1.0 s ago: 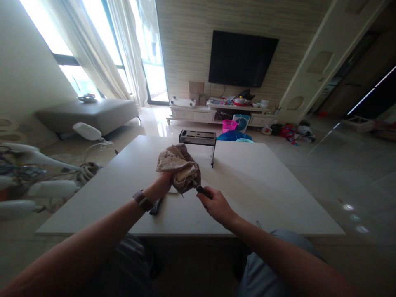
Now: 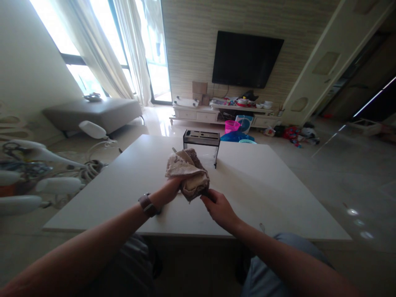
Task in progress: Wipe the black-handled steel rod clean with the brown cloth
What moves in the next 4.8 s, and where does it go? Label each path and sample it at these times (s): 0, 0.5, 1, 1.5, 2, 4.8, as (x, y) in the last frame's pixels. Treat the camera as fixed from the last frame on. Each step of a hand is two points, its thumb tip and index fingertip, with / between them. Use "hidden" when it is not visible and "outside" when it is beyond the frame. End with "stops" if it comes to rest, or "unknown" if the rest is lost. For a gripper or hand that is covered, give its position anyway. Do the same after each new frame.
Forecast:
brown cloth: (188, 173) (192, 178) (177, 167) (183, 173) (184, 174) hidden
black-handled steel rod: (205, 193) (208, 194) (200, 191) (202, 193) (203, 195) (216, 195)
left hand: (195, 173)/(193, 165) (199, 176)/(196, 169) (186, 164)/(183, 160) (192, 169)/(192, 165) (194, 170)/(194, 167) unknown
right hand: (201, 196)/(202, 201) (201, 196)/(204, 201) (200, 198)/(204, 204) (201, 201)/(204, 206) (200, 200)/(204, 205) (209, 194)/(208, 199)

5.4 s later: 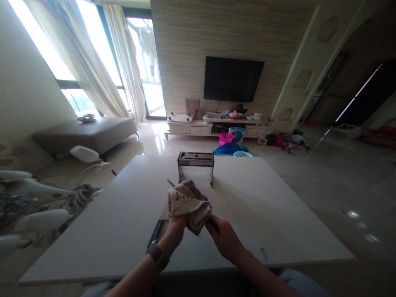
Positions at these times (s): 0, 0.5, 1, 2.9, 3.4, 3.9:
brown cloth: (189, 206) (172, 195) (189, 210) (174, 198) (181, 205) (183, 207)
black-handled steel rod: (210, 221) (203, 221) (206, 223) (196, 225) (197, 226) (198, 228)
left hand: (192, 204)/(184, 194) (176, 189)/(172, 186) (192, 208)/(188, 199) (178, 195)/(175, 190) (186, 201)/(183, 193) (189, 204)/(187, 193)
right hand: (205, 224)/(203, 225) (204, 228)/(206, 232) (200, 224)/(199, 228) (196, 234)/(198, 241) stops

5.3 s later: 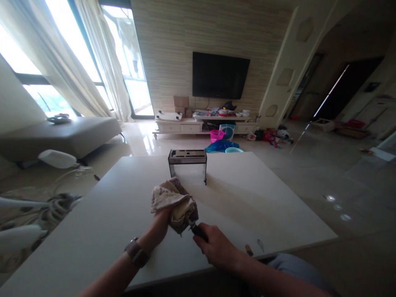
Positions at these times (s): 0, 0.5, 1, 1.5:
brown cloth: (175, 204) (182, 210) (185, 212) (187, 212)
black-handled steel rod: (194, 228) (201, 229) stops
left hand: (178, 199)/(177, 193) (187, 206)/(186, 197) (187, 209)/(185, 199) (192, 212)/(189, 197)

